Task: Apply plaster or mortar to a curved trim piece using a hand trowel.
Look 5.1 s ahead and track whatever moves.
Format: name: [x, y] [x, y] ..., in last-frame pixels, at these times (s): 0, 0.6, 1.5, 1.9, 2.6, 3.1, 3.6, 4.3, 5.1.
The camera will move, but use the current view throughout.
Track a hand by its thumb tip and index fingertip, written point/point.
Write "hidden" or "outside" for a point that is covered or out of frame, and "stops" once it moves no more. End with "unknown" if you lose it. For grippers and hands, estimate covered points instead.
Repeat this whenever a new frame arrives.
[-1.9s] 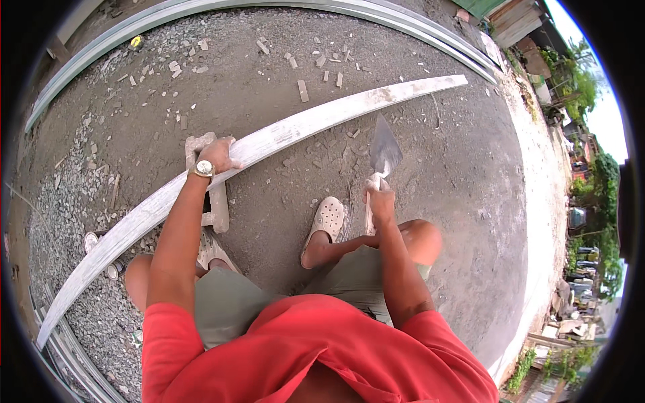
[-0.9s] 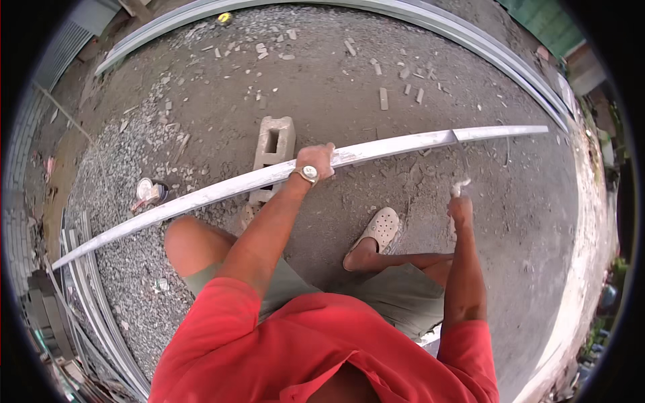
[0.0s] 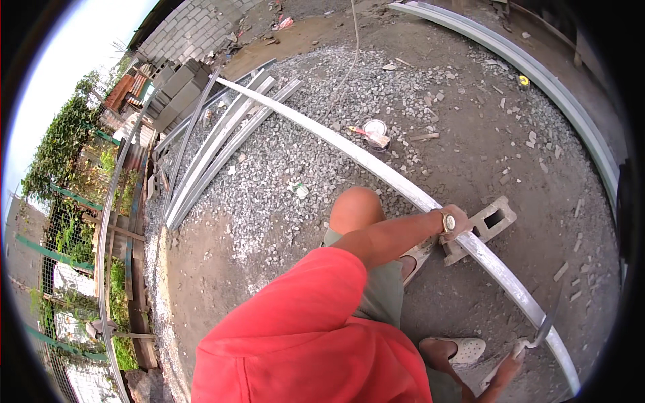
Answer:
long silver metal channel: [428, 207] [469, 249] [422, 213] [439, 208] [438, 202] [448, 212] [437, 201] [445, 220] [461, 234]
pointed trowel with white handle: [537, 335] [548, 383] [555, 301] [557, 284] [548, 276] [545, 256] [538, 253] [544, 273] [530, 348]
left hand: [450, 237]/[462, 231] [448, 250]/[472, 226] [375, 163]/[382, 167] [387, 152]/[382, 161] [400, 155]/[399, 155] [363, 134]/[367, 138] [361, 135]/[360, 135] [381, 155]/[379, 154] [456, 218]/[464, 233]
right hand: [520, 345]/[522, 344] [535, 382]/[532, 385] [541, 325]/[550, 323] [549, 306]/[557, 305] [544, 299]/[549, 294] [521, 274]/[529, 281] [514, 271]/[524, 276] [524, 290]/[529, 296] [509, 355]/[504, 359]

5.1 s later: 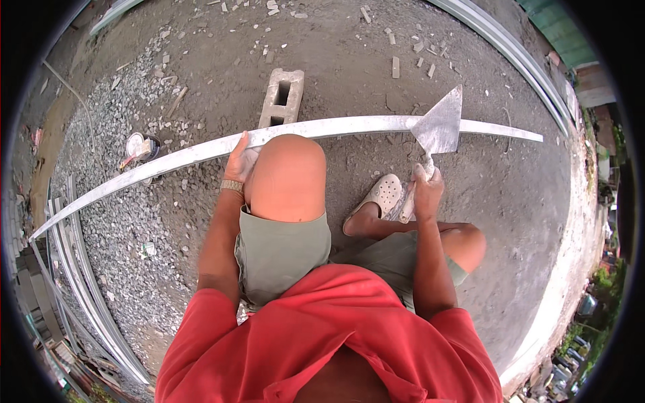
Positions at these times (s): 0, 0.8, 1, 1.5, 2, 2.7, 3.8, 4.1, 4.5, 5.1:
long silver metal channel: [262, 137] [263, 133] [262, 133] [256, 136] [243, 140] [243, 138] [245, 138] [254, 137] [266, 136] [271, 127]
pointed trowel with white handle: [433, 143] [430, 133] [371, 122] [334, 120] [410, 133] [354, 136] [417, 142] [436, 135] [378, 144] [434, 143]
left hand: [243, 133]/[265, 134] [161, 183]/[141, 163] [168, 183]/[153, 148] [182, 186]/[154, 153] [181, 185]/[156, 153] [180, 184]/[159, 151] [171, 181]/[151, 156] [179, 174]/[168, 151] [192, 166]/[189, 147] [183, 160]/[184, 144]
right hand: [420, 167]/[420, 173] [410, 144]/[415, 146] [360, 156]/[371, 152] [317, 154]/[331, 147] [408, 153]/[406, 156] [347, 161]/[360, 159] [398, 172]/[410, 168] [431, 166]/[439, 161] [400, 177]/[401, 172] [419, 160]/[424, 165]

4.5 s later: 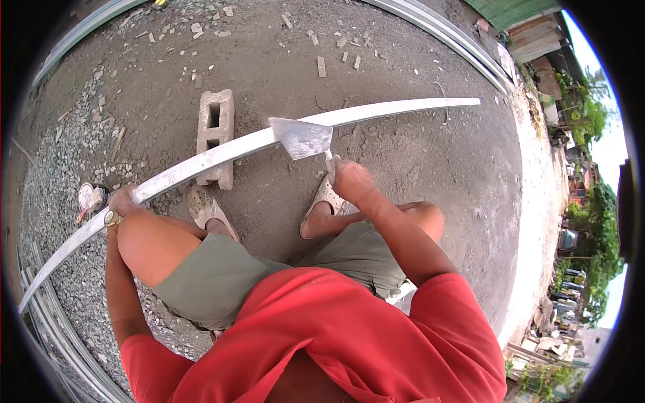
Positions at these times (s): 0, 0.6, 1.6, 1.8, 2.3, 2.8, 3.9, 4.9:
long silver metal channel: [207, 160] [210, 151] [171, 157] [163, 159] [156, 164] [161, 162] [164, 163] [188, 152]
pointed trowel with white handle: [314, 144] [370, 130] [380, 170] [381, 173] [377, 170] [334, 134] [293, 138] [275, 122]
left hand: [143, 206]/[137, 188] [133, 201]/[131, 185] [165, 178]/[159, 172] [182, 170]/[177, 166] [144, 196]/[132, 190] [146, 193]/[137, 187] [129, 184]/[123, 194] [135, 180]/[125, 183]
right hand: [343, 170]/[343, 165] [358, 150]/[364, 154] [370, 172]/[364, 180] [369, 170]/[363, 178] [365, 172]/[358, 179] [326, 160]/[327, 166] [299, 174]/[302, 176] [288, 133]/[293, 120]

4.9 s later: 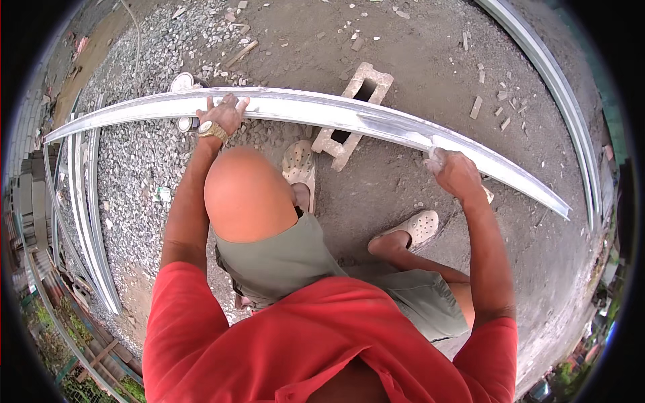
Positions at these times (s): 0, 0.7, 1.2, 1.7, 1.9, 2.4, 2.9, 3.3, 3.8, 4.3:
long silver metal channel: [317, 109] [333, 118] [331, 121] [285, 107] [266, 103] [244, 104] [224, 106] [212, 98] [214, 109] [173, 129]
pointed trowel with white handle: [423, 144] [438, 156] [497, 175] [376, 129] [293, 111] [293, 118] [221, 106] [168, 103] [265, 42] [255, 74]
left hand: [247, 103]/[233, 98] [235, 107]/[222, 99] [236, 102]/[229, 97] [185, 111]/[197, 111] [189, 110]/[199, 109] [193, 105]/[206, 107] [192, 107]/[207, 107] [187, 115]/[197, 109] [160, 84]/[171, 96] [153, 110]/[158, 117]
right hand: [429, 164]/[439, 154] [438, 177]/[444, 168] [499, 189]/[503, 182] [409, 161]/[398, 134] [331, 140]/[324, 114] [307, 154]/[315, 129] [246, 130]/[257, 120] [193, 121]/[200, 104] [291, 82]/[301, 86] [285, 121]/[293, 117]

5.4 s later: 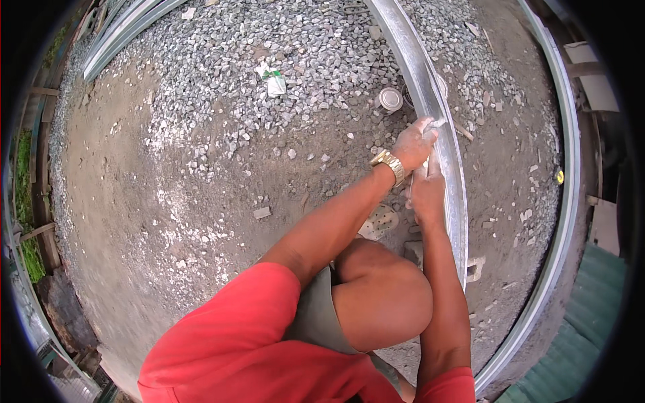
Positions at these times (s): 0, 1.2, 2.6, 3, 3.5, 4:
pointed trowel with white handle: [433, 113] [419, 75] [414, 62] [409, 53] [405, 50] [400, 46]
left hand: [435, 135]/[430, 123] [426, 94]/[426, 82] [418, 81]/[420, 70] [411, 71]/[414, 62] [408, 69]/[395, 54] [403, 74]/[391, 58]
right hand: [416, 159]/[423, 148] [405, 112]/[408, 108] [397, 100]/[406, 92] [390, 94]/[394, 92] [389, 85]/[390, 85] [381, 88]/[390, 81]

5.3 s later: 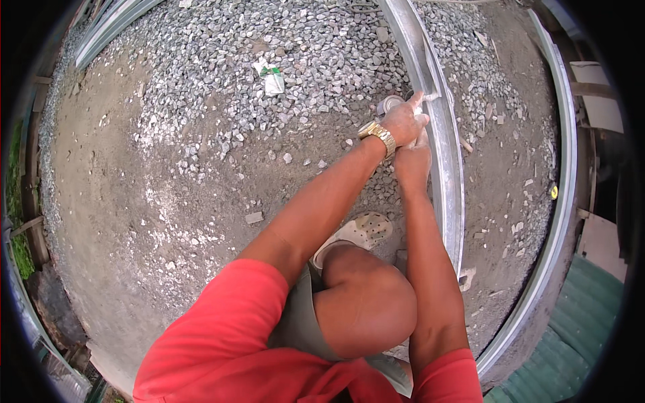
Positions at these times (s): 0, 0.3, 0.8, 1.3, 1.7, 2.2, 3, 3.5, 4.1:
long silver metal channel: [450, 176] [450, 176] [450, 176] [450, 176] [450, 176] [450, 176] [450, 176] [450, 176] [435, 259]
pointed trowel with white handle: [427, 89] [422, 70] [416, 56] [419, 48] [426, 65] [447, 205] [430, 353] [437, 345] outside
left hand: [427, 120]/[415, 95] [423, 101]/[412, 75] [417, 85]/[406, 63] [421, 75]/[410, 55] [429, 96]/[413, 73] [433, 245]/[441, 208] [434, 232]/[430, 206] [524, 343]/[536, 310] [428, 292]/[464, 300]
right hand: [407, 128]/[419, 120] [403, 115]/[414, 106] [397, 100]/[407, 89] [400, 88]/[401, 84] [412, 107]/[408, 111] [422, 250]/[428, 240] [402, 379]/[401, 375] [404, 368]/[413, 364] outside

